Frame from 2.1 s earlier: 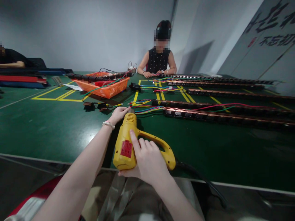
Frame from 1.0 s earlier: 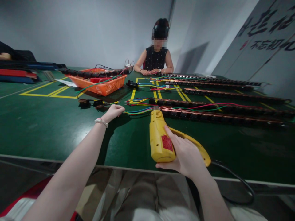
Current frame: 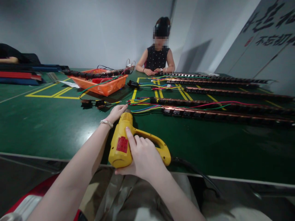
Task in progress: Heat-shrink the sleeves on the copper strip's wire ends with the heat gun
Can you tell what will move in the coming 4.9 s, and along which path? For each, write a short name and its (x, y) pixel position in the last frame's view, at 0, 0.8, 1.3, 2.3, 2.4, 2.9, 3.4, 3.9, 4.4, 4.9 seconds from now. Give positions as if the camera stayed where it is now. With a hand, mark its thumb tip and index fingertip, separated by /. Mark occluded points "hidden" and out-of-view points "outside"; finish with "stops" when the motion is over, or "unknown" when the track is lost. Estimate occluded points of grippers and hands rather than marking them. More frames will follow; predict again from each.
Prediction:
yellow heat gun: (127, 141) (145, 142) (171, 136) (139, 142) (132, 143) (129, 142) (134, 141) (161, 139) (164, 137) (139, 142)
right hand: (115, 172)/(128, 129) (159, 155)/(161, 142) (182, 149)/(186, 142) (147, 155)/(150, 148) (142, 155)/(144, 147) (117, 173)/(134, 133) (119, 169)/(133, 129) (152, 166)/(161, 126) (152, 158)/(167, 125) (121, 168)/(141, 129)

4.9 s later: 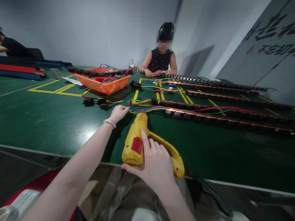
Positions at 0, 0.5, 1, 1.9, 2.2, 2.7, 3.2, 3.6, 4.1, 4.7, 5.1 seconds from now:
yellow heat gun: (140, 141) (128, 144) (146, 140) (171, 138) (166, 138) (139, 142) (131, 144) (148, 141) (172, 136) (162, 137) (145, 141)
right hand: (121, 166)/(143, 129) (113, 178)/(128, 132) (140, 169)/(145, 127) (161, 159)/(174, 126) (153, 158)/(170, 128) (122, 171)/(141, 131) (116, 179)/(132, 132) (141, 172)/(147, 130) (162, 159)/(174, 125) (149, 158)/(166, 127) (129, 172)/(147, 130)

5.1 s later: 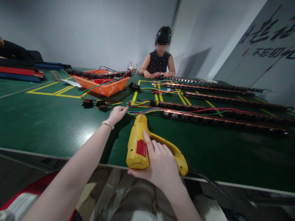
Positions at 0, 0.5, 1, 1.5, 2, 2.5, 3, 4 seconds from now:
yellow heat gun: (143, 142) (127, 146) (146, 145) (165, 139) (164, 138) (144, 143) (131, 145) (169, 137)
right hand: (127, 173)/(145, 131) (110, 181)/(128, 134) (138, 175)/(145, 132) (155, 162)/(165, 126) (154, 160)/(166, 127) (130, 171)/(146, 131) (117, 182)/(130, 133) (160, 160)/(170, 125)

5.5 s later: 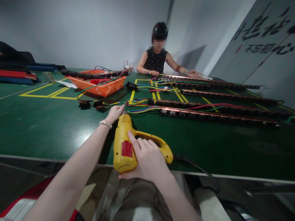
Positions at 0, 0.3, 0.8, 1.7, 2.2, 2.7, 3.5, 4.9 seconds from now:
yellow heat gun: (129, 144) (135, 145) (163, 137) (144, 136) (139, 135) (152, 133) (154, 132) (150, 136)
left hand: (125, 105)/(121, 113) (126, 107)/(122, 115) (128, 110)/(126, 115) (132, 107)/(131, 109) (133, 105)/(133, 107) (133, 106)/(134, 106) (128, 104)/(132, 105) (127, 103)/(132, 107)
right hand: (117, 178)/(129, 132) (127, 179)/(135, 133) (156, 162)/(164, 126) (134, 158)/(147, 126) (129, 161)/(141, 126) (143, 160)/(153, 123) (142, 154)/(157, 122) (140, 162)/(150, 125)

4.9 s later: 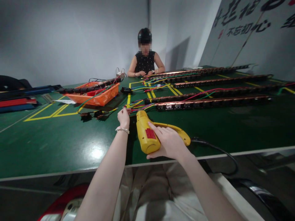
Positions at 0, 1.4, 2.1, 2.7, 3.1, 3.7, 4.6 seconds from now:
yellow heat gun: (150, 133) (147, 137) (145, 137) (155, 131) (158, 128) (148, 134) (150, 134)
left hand: (125, 107)/(130, 110) (126, 108)/(131, 112) (126, 108)/(130, 112) (126, 109)/(130, 111) (127, 109)/(131, 112) (131, 110)/(132, 110) (129, 110)/(132, 110)
right hand: (146, 158)/(149, 122) (140, 162)/(147, 127) (144, 153)/(144, 127) (151, 156)/(155, 121) (153, 151)/(159, 118) (142, 157)/(148, 124) (149, 159)/(148, 123)

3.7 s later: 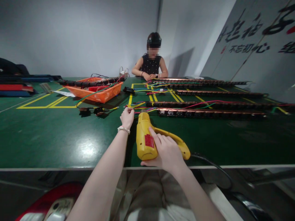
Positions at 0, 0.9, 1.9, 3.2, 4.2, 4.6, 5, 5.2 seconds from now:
yellow heat gun: (149, 138) (151, 137) (159, 133) (150, 138) (157, 130) (147, 138) (145, 140) (146, 140)
right hand: (141, 161)/(150, 127) (148, 163)/(150, 126) (152, 157)/(161, 124) (144, 161)/(151, 129) (149, 149)/(160, 119) (141, 164)/(149, 126) (139, 164)/(146, 129) (139, 163)/(146, 129)

